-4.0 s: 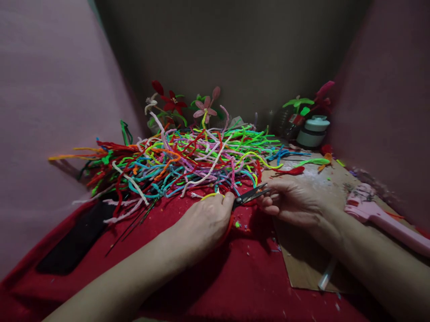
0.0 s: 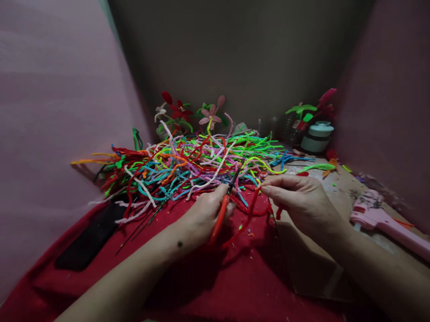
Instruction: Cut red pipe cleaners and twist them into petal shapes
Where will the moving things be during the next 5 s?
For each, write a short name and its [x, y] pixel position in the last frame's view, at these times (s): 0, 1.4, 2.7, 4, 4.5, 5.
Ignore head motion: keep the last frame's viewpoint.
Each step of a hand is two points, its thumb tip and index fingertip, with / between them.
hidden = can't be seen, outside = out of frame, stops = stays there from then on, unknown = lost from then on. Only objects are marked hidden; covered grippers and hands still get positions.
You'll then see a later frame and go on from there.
scissors with red and yellow handles: hidden [227, 187] [235, 192] [239, 197] [236, 192] [240, 199]
red pipe cleaners: [254, 202] [280, 207] [256, 203] [268, 198] [265, 201] [266, 202]
right hand: [258, 189]/[258, 191] [254, 207]/[247, 203] [251, 200]/[254, 204] [263, 188]/[266, 186] [263, 186]/[264, 184] [264, 188]/[268, 185]

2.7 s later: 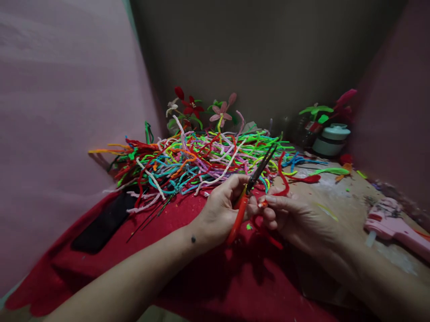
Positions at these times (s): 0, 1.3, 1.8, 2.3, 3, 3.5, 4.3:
scissors with red and yellow handles: [248, 190] [248, 195] [245, 190] [250, 198] [250, 199] [249, 194] [249, 198]
red pipe cleaners: [269, 202] [281, 198] [276, 201] [278, 202] [276, 203] stops
left hand: [263, 208]/[251, 187] [233, 204]/[241, 189] [231, 200]/[238, 196] [238, 206]/[247, 198] [234, 209]/[246, 202] [235, 203]/[248, 194] [233, 208]/[242, 199]
right hand: [263, 198]/[266, 203] [276, 188]/[278, 185] [275, 186]/[276, 184] [276, 187]/[281, 185] stops

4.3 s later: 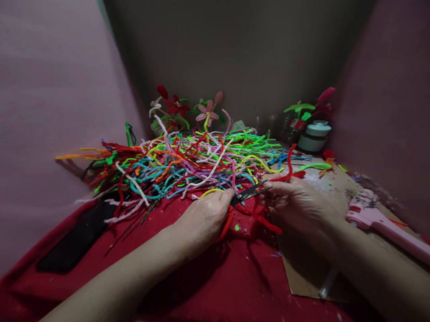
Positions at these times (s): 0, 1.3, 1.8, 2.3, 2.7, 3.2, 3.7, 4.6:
scissors with red and yellow handles: [236, 199] hidden [229, 208] stops
red pipe cleaners: [259, 202] [256, 198] [236, 191] [235, 196] [242, 200] [244, 201] [259, 231] [241, 171]
left hand: [221, 210]/[230, 200] [238, 207]/[253, 200] [204, 158]/[211, 161] [195, 155]/[199, 158] [182, 153]/[185, 157] [181, 152]/[180, 150] [258, 162]/[254, 163] [212, 139]/[216, 148]
right hand: [260, 187]/[266, 185] [255, 188]/[262, 185] [268, 165]/[255, 164] [287, 162]/[264, 168] [291, 167]/[278, 179] [289, 176]/[273, 180] [266, 183]/[257, 196] [247, 185]/[247, 192]

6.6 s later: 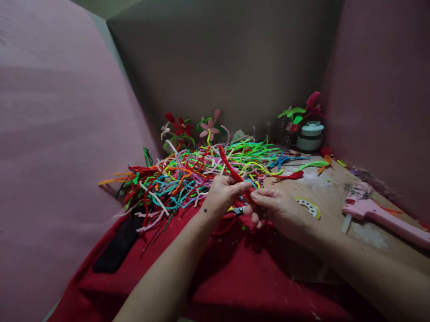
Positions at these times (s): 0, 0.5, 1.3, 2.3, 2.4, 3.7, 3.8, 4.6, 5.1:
red pipe cleaners: [242, 183] [243, 186] [247, 190] [249, 189] [250, 189] [249, 195] [250, 196] [253, 192] [257, 185]
left hand: [250, 184]/[246, 192] [243, 177]/[235, 187] [249, 180]/[242, 189] [256, 189]/[246, 194] [256, 189]/[247, 194] [247, 204]/[243, 208] [250, 201]/[240, 204] [253, 191]/[249, 201] [251, 191]/[246, 197]
right hand: [244, 196]/[245, 205] [245, 198]/[248, 204] [246, 198]/[245, 203] [249, 197]/[247, 200] [248, 197]/[247, 200] [254, 205]/[254, 213] [258, 205]/[254, 211] [254, 201]/[254, 210] [252, 196]/[254, 206]

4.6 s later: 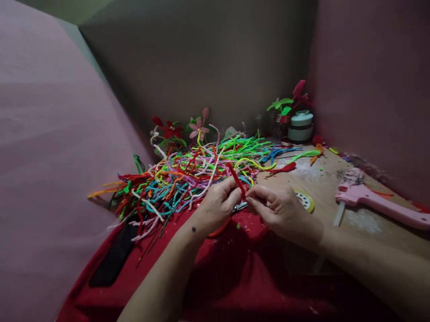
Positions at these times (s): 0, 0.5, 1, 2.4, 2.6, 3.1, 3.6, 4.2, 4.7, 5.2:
red pipe cleaners: [242, 190] [245, 182] [236, 184] [245, 195] [244, 194] [245, 198] [246, 206] [253, 192] stops
left hand: [241, 189]/[238, 199] [240, 189]/[236, 195] [233, 184]/[229, 192] [241, 191]/[240, 198] [238, 189]/[239, 195] [245, 187]/[237, 196] [245, 191]/[237, 196] [245, 195]/[246, 195] stops
right hand: [244, 199]/[245, 208] [241, 194]/[244, 204] [239, 197]/[243, 205] [240, 196]/[248, 207] [238, 200]/[242, 211] [237, 207]/[242, 213] [240, 207]/[240, 215] [243, 189]/[250, 197] [242, 189]/[247, 193] [243, 189]/[250, 196]

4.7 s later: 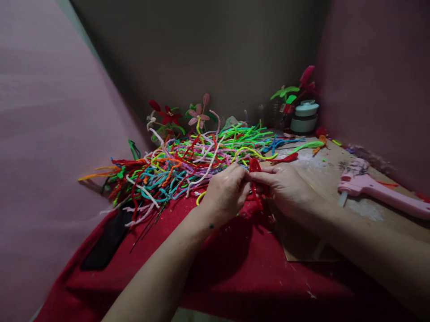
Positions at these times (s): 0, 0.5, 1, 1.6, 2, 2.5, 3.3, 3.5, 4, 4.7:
red pipe cleaners: [255, 177] [256, 176] [256, 175] [257, 177] [257, 177] [262, 171] [261, 170] [261, 169] [258, 171] [253, 173]
left hand: [243, 182]/[246, 185] [244, 181]/[244, 184] [243, 181]/[244, 185] [248, 184]/[246, 189] [247, 184]/[244, 188] [241, 174]/[241, 180] [251, 187]/[259, 183] [257, 188]/[267, 188] [252, 181]/[256, 181] [244, 180]/[241, 183]
right hand: [243, 174]/[247, 179] [244, 174]/[251, 182] [245, 176]/[248, 180] [245, 179]/[253, 186] [246, 180]/[254, 186] [250, 169]/[254, 171] [253, 173]/[256, 172] [252, 175]/[258, 174] [255, 180]/[262, 181] [251, 180]/[252, 176]

